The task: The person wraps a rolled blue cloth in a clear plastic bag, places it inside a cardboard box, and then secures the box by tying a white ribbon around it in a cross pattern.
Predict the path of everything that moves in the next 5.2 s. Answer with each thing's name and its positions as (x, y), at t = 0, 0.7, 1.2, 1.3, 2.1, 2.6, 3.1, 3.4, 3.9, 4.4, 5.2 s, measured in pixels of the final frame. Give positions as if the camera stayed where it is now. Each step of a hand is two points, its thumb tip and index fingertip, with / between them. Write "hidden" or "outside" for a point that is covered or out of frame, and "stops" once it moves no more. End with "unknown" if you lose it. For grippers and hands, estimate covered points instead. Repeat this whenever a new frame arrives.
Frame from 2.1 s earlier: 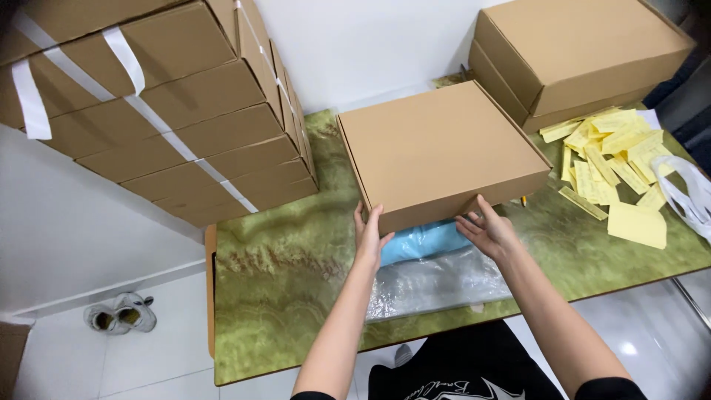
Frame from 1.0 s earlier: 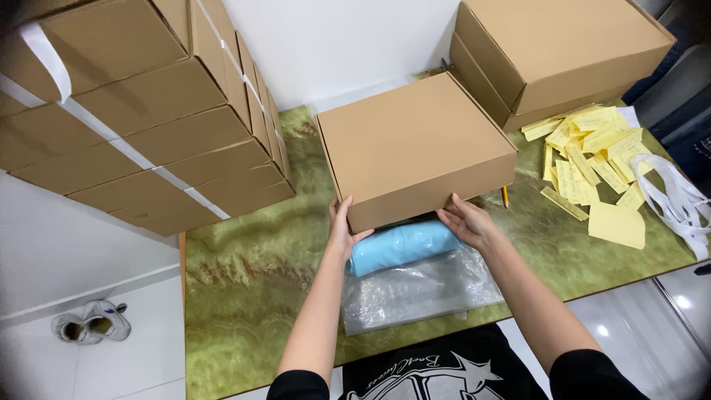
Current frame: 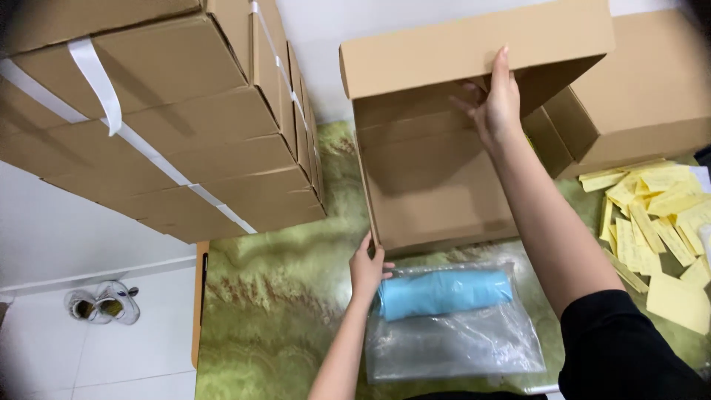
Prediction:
brown cardboard mailer box: (444, 156) (432, 153) (427, 153) (429, 154) (445, 180) (445, 180) (445, 180) (445, 180) (436, 130) (430, 145) (442, 207)
rolled blue cloth in clear plastic bag: (449, 311) (449, 311) (449, 311) (449, 311) (445, 310) (456, 324) (456, 208) (439, 173) (424, 175) (424, 175) hidden
left hand: (380, 248)/(370, 232) (371, 258)/(363, 239) (367, 265)/(361, 250) (368, 262)/(361, 253) (392, 284)/(368, 284) (394, 308)/(372, 283) (394, 197)/(365, 182) (385, 170)/(364, 162) (373, 212)/(355, 185) (349, 236)/(340, 217) (331, 251)/(333, 242)
right hand: (507, 49)/(484, 50) (450, 98)/(456, 84) (430, 111)/(417, 102) (434, 126)/(422, 122) (492, 268)/(499, 277) (507, 304)/(509, 295) (516, 185)/(521, 169) (488, 153)/(493, 146) (512, 106)/(513, 93) (507, 104)/(514, 95) (549, 255)/(590, 225)

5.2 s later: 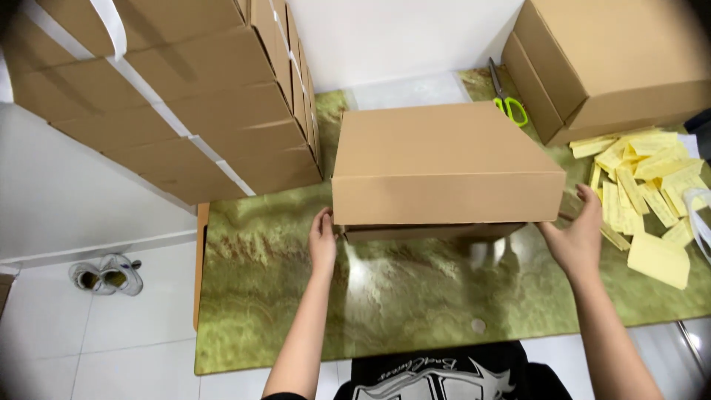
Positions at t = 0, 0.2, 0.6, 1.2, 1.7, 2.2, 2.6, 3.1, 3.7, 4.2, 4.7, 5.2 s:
brown cardboard mailer box: (435, 172) (434, 179) (430, 187) (430, 189) (438, 192) (460, 166) (460, 155) (458, 157) (454, 145) (462, 172) (440, 202) (433, 208)
left hand: (327, 216)/(330, 209) (321, 226)/(327, 219) (334, 227)/(337, 223) (352, 217)/(339, 211) (320, 211)/(333, 206) (332, 181)/(308, 171) (331, 180)/(313, 162) (313, 192)/(300, 150) (332, 159)/(326, 145) (327, 185)/(321, 161) (345, 221)/(349, 218) (383, 271)/(372, 248)
right hand: (538, 216)/(578, 186) (528, 246)/(560, 198) (510, 266)/(512, 224) (544, 208)/(516, 207) (608, 216)/(551, 206) (601, 171)/(604, 167) (573, 165)/(583, 152) (567, 164)/(627, 124) (571, 138)/(583, 129) (586, 193)/(609, 175) (554, 237)/(548, 233) (522, 257)/(541, 252)

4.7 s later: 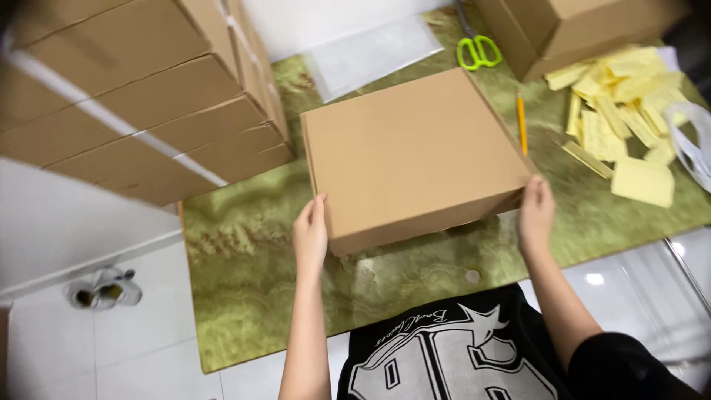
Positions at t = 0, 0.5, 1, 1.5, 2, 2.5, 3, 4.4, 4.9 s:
white ribbon: (691, 142) (691, 142) (691, 142) (691, 142) outside outside (504, 320) (455, 300) (466, 337)
left hand: (319, 198)/(324, 194) (369, 241)/(354, 220) (437, 227)/(410, 208) outside outside outside outside outside outside
right hand: (536, 178)/(530, 174) (506, 203)/(524, 195) (515, 214)/(529, 191) outside outside outside (616, 347)/(656, 357) (561, 294)/(578, 292) outside

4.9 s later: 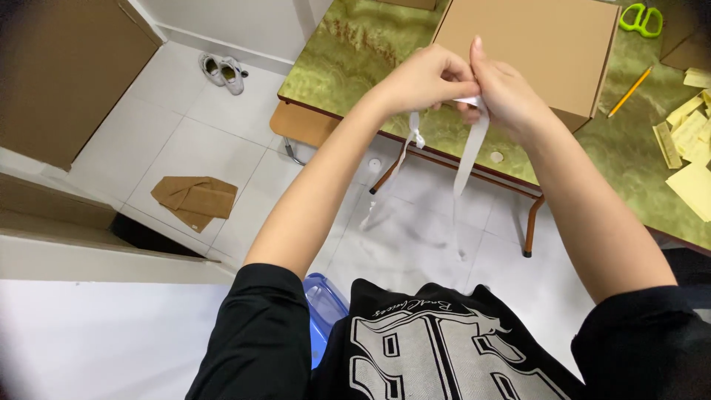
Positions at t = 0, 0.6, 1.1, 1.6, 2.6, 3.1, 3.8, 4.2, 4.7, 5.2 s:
brown cardboard mailer box: (533, 58) (533, 58) (533, 58) (533, 58) (523, 58) (545, 38) outside outside stops
white ribbon: (473, 117) (492, 108) (525, 70) (513, 66) (512, 80) (534, 46) (635, 61) (619, 48) (595, 53) (535, 78)
left hand: (477, 91)/(471, 104) (432, 89)/(415, 104) (451, 36)/(440, 41) (436, 27)/(429, 36) (428, 57)/(429, 63) (444, 11)/(446, 19) outside outside/(438, 2) (500, 41)/(497, 44) (543, 58)/(536, 65)
right hand: (471, 37)/(459, 96) (546, 111)/(568, 127) (614, 70)/(613, 79) (602, 63)/(600, 74) (613, 83)/(608, 83) (627, 80)/(621, 79) (668, 16)/(662, 20) (624, 36)/(616, 38) (588, 34)/(592, 32) (562, 20)/(538, 24)

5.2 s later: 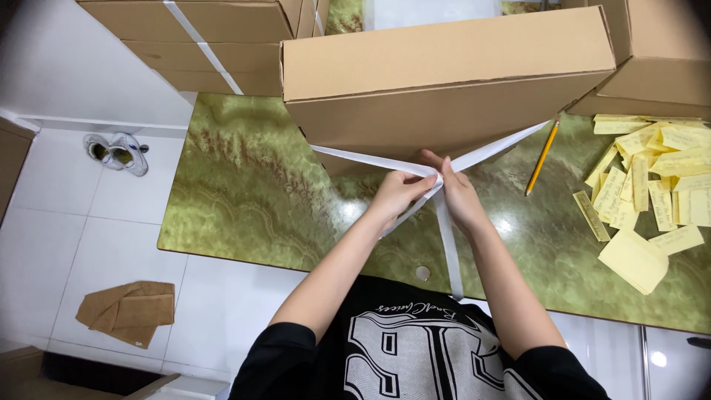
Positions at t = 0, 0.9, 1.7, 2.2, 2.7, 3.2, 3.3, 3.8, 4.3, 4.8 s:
white ribbon: (439, 178) (418, 175) (412, 181) (416, 177) (418, 167) (417, 172) (424, 171) (421, 176) (425, 160) (426, 143)
left hand: (439, 177)/(435, 175) (427, 190)/(431, 181) (402, 197)/(401, 190) (403, 140)/(412, 140) unknown
right hand: (444, 157)/(421, 151) (412, 177)/(418, 168) (428, 185)/(424, 183) (428, 175)/(426, 183) (433, 174)/(429, 181) (434, 175)/(430, 180) (433, 177)/(429, 182) (431, 177)/(427, 184) (429, 170)/(423, 178) (421, 170)/(411, 173)

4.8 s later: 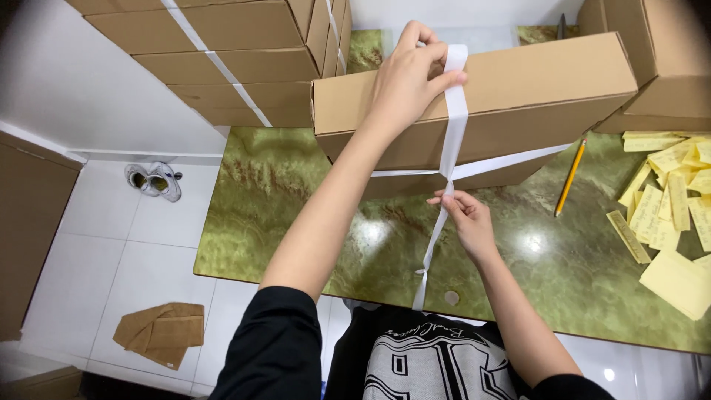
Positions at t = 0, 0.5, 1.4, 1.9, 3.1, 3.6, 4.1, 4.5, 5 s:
brown cardboard mailer box: (467, 111) (468, 112) (477, 130) (461, 129) (463, 200) (446, 226) (436, 200) (440, 186) (440, 186)
white ribbon: (448, 172) (444, 164) (446, 171) (442, 170) (400, 224) (429, 198) (421, 186) (437, 194) (437, 194)
left hand: (465, 77)/(436, 80) (456, 70)/(459, 38) (486, 151)/(467, 73) (464, 132)/(445, 66) (388, 186)/(415, 111) (422, 270)/(453, 186) (414, 258)/(439, 238) (442, 261)/(449, 239) (439, 236)/(451, 220)
right hand: (443, 197)/(433, 200) (439, 180)/(429, 182) (433, 189)/(429, 191) (431, 209)/(426, 212) (459, 177)/(447, 174) (485, 111)/(449, 111) (491, 132)/(463, 133) (461, 199)/(445, 207) (462, 225)/(445, 228)

